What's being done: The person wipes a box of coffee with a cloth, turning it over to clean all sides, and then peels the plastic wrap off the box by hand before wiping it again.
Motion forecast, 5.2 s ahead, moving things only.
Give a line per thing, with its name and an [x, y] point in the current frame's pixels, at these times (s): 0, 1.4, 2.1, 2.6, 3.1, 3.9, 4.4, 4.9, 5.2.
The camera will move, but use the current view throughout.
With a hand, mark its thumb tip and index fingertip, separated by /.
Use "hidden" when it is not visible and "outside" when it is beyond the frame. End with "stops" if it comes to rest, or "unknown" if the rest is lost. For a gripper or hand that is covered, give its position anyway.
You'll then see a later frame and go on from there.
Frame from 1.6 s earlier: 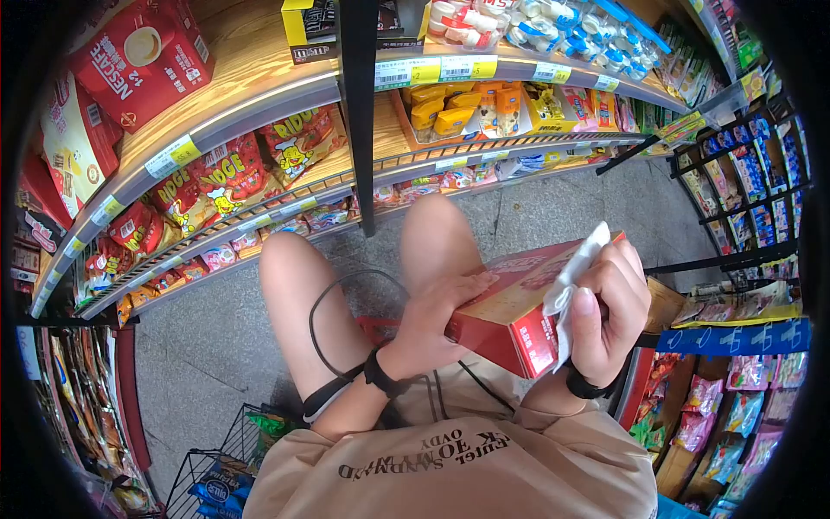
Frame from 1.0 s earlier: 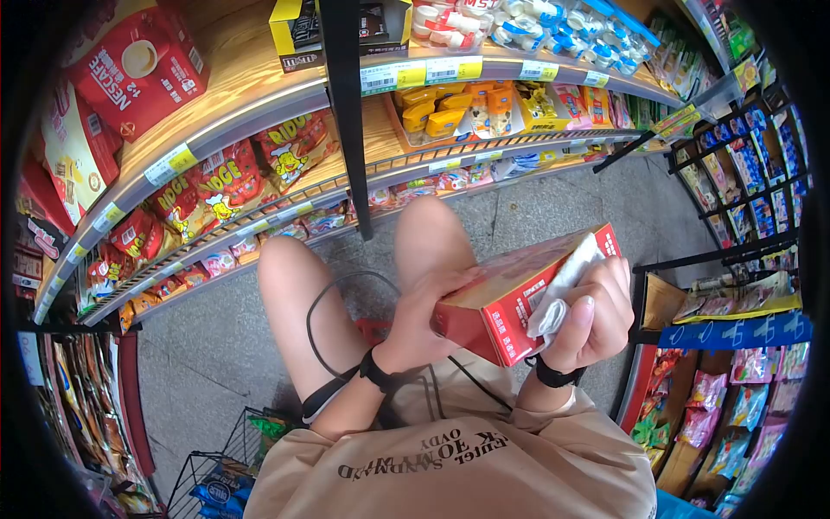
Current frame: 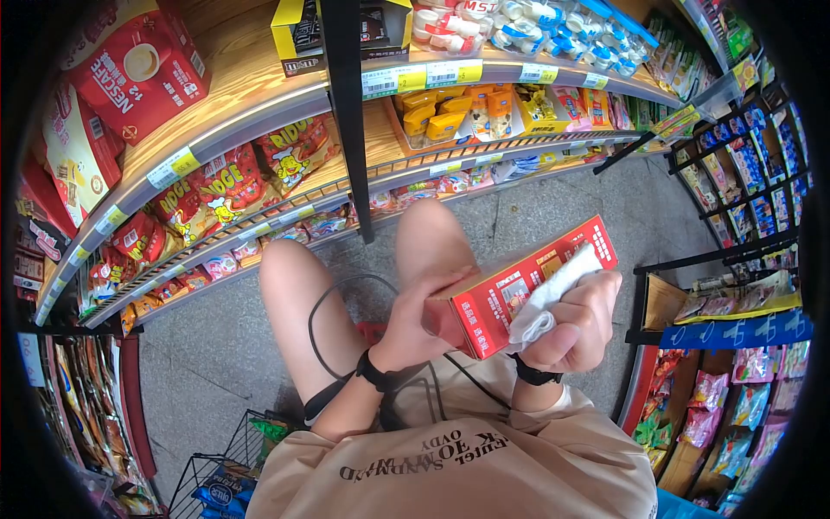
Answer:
red Nescafe coffee box: [516, 292] [396, 216] [385, 258] [363, 259] [349, 246] [372, 229] [406, 230] [491, 283] [468, 272]
white cloth: [550, 298] [457, 259] [521, 307] [481, 357] [466, 323] [466, 282] [505, 273] hidden hidden
left hand: [471, 329]/[459, 278] [405, 275]/[379, 242] [320, 279]/[351, 247] [305, 266]/[343, 233] [294, 270]/[331, 239] [341, 284]/[356, 247] [362, 282]/[364, 244] [450, 341]/[433, 279] [468, 318]/[493, 297]
right hand: [549, 316]/[540, 310] [446, 267]/[460, 272] [536, 259]/[530, 298] [463, 342]/[483, 341] [484, 268]/[461, 292] [474, 252]/[483, 225] [521, 241]/[499, 226] unknown

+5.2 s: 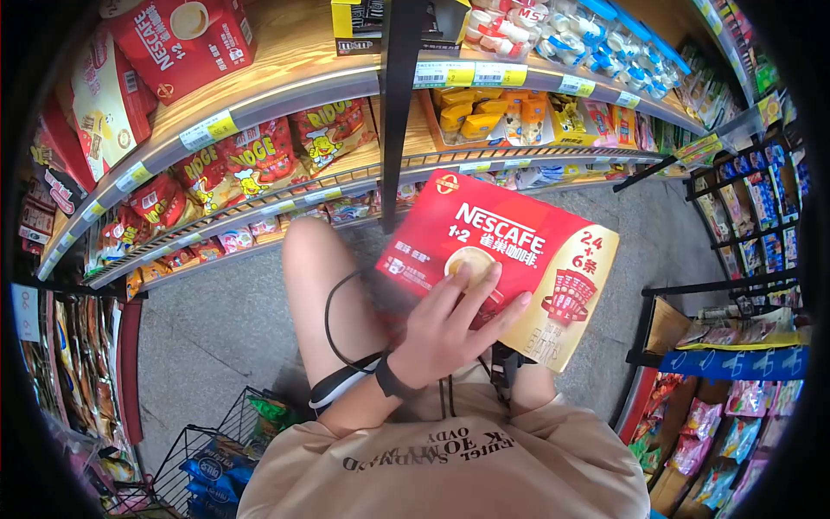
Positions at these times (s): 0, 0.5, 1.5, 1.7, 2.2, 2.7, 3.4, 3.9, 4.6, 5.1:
red Nescafe coffee box: [499, 266] [491, 257] [458, 236] [457, 242] [456, 243] [455, 243] [460, 244] [475, 248] [529, 289] [487, 274]
white cloth: hidden hidden [585, 252] [574, 253] [487, 268] [496, 237] [434, 276] [451, 245] [459, 293] [576, 271]
left hand: [493, 312]/[522, 292] [501, 339]/[509, 304] [394, 256]/[394, 234] [403, 259]/[397, 230] [408, 263]/[399, 233] [410, 261]/[400, 232] [410, 264]/[395, 231] [432, 302]/[410, 229] [448, 332]/[451, 276] [445, 314]/[438, 253]

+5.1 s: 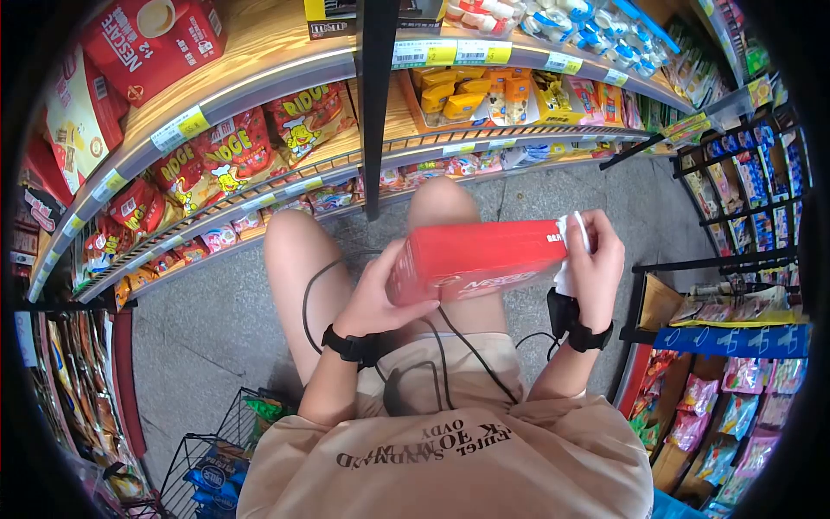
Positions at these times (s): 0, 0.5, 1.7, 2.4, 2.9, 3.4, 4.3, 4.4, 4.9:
red Nescafe coffee box: [477, 259] [464, 238] [444, 229] [442, 224] [441, 224] [461, 252] [446, 242] [445, 241] [433, 225]
white cloth: [571, 253] [472, 229] [508, 226] [462, 228] [538, 238] [574, 243] [568, 243] [567, 236] [538, 231]
left hand: [436, 304]/[425, 240] [429, 290]/[404, 220] [409, 256]/[393, 221] [398, 247]/[390, 227] [388, 240]/[365, 211] [367, 253]/[379, 227] [336, 257]/[362, 234] [341, 261]/[360, 237] [369, 261]/[346, 215]
right hand: [572, 218]/[578, 226] [458, 241]/[464, 231] [504, 219]/[509, 210] [453, 238]/[460, 229] [538, 212]/[530, 217] [573, 230]/[574, 222] [559, 247]/[566, 235] [562, 221]/[562, 219] [538, 223]/[532, 225]

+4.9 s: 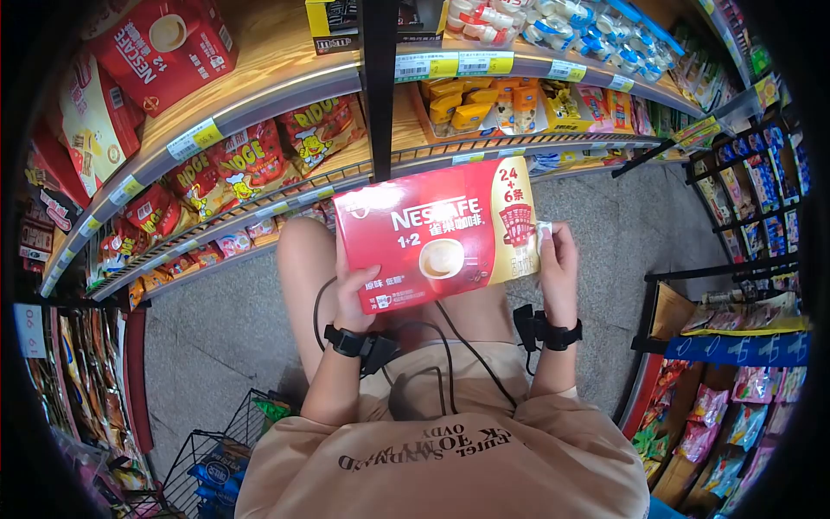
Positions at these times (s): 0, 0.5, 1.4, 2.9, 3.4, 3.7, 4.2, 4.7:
red Nescafe coffee box: [438, 234] [429, 245] [319, 197] [504, 247] [499, 236] [473, 224] [505, 240] [527, 237]
white cloth: [542, 240] [520, 250] [567, 241] hidden hidden hidden [584, 231] [452, 263]
left hand: [375, 268]/[355, 224] [397, 282]/[328, 195] [260, 287]/[175, 225] [490, 327]/[451, 179] [467, 291]/[435, 242] [459, 287]/[443, 248] [465, 292]/[436, 231] [463, 287]/[437, 236]
right hand: [542, 232]/[536, 233] [522, 232]/[516, 233] [599, 237]/[592, 223] [568, 208]/[554, 203] [544, 219]/[530, 203] [538, 222]/[538, 197] [582, 259]/[600, 248] [424, 314]/[432, 311]

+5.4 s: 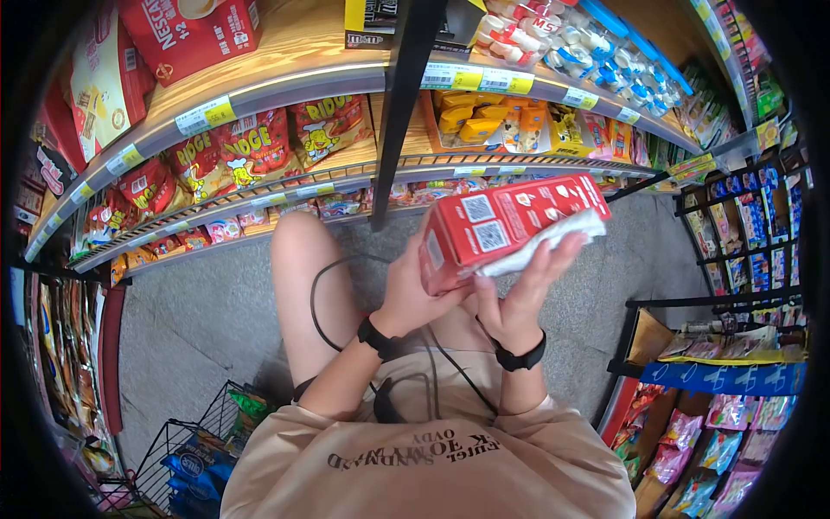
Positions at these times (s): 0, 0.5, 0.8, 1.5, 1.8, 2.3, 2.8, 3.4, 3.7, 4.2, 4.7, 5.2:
red Nescafe coffee box: [508, 234] [472, 204] [457, 193] [460, 198] [472, 209] [465, 204] [458, 201] [437, 190] [443, 202] [435, 193] [430, 192] [441, 187]
white cloth: [545, 243] [484, 231] [492, 208] [467, 237] [518, 232] [516, 216] [492, 228] [482, 233] [501, 191] [472, 267] [429, 272] [429, 208]
left hand: [473, 288]/[436, 224] [453, 263]/[423, 219] [454, 268]/[419, 214] [456, 277]/[428, 223] [456, 280]/[429, 226] [456, 273]/[422, 221] [457, 276]/[425, 220] [437, 266]/[407, 214] [444, 290]/[420, 232] [429, 270]/[401, 218] [363, 238]/[389, 212] [443, 288]/[406, 214]
right hand: [476, 274]/[540, 236] [431, 288]/[461, 227] [452, 255]/[463, 210] [449, 277]/[436, 250] [487, 258]/[527, 219] [468, 260]/[505, 212] [462, 270]/[476, 229] [462, 279]/[472, 233] [477, 246]/[498, 192] [455, 317]/[464, 267] [424, 326]/[414, 283] [432, 272]/[414, 216]

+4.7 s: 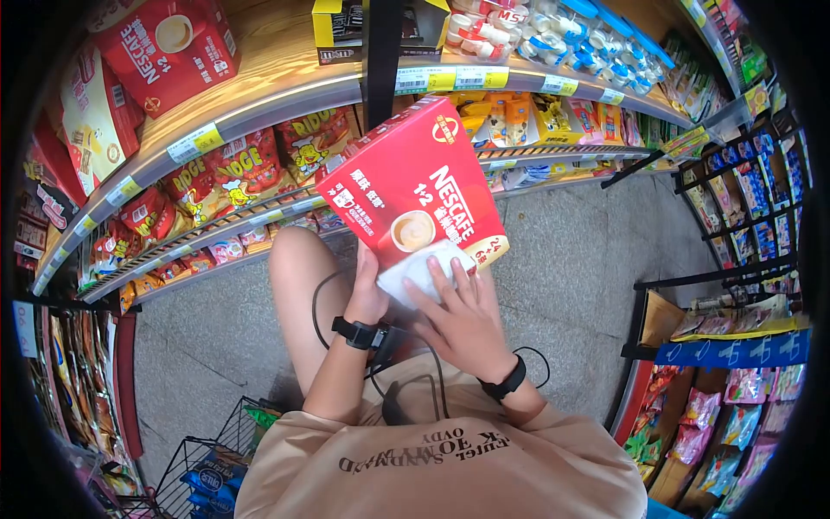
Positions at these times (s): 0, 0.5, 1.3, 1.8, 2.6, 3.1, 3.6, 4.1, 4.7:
red Nescafe coffee box: [418, 195] [426, 188] [463, 234] [433, 224] [453, 276] [462, 268] [459, 267] [486, 208] [386, 257]
white cloth: [423, 272] [412, 210] [546, 207] [511, 251] hidden hidden hidden [549, 240] [431, 287]
left hand: [356, 246]/[380, 218] [438, 287]/[396, 218] [434, 309]/[429, 257] [431, 294]/[415, 243] [426, 275]/[424, 249] [386, 228]/[377, 232] [273, 275]/[271, 214] [447, 280]/[406, 210] [364, 247]/[384, 231]
right hand: [423, 326]/[408, 284] [421, 272]/[396, 219] [549, 218]/[527, 187] [519, 243]/[501, 225] [489, 256]/[500, 233] [516, 258]/[505, 231] [529, 269]/[506, 223] [532, 221]/[535, 202] [423, 318]/[399, 289]

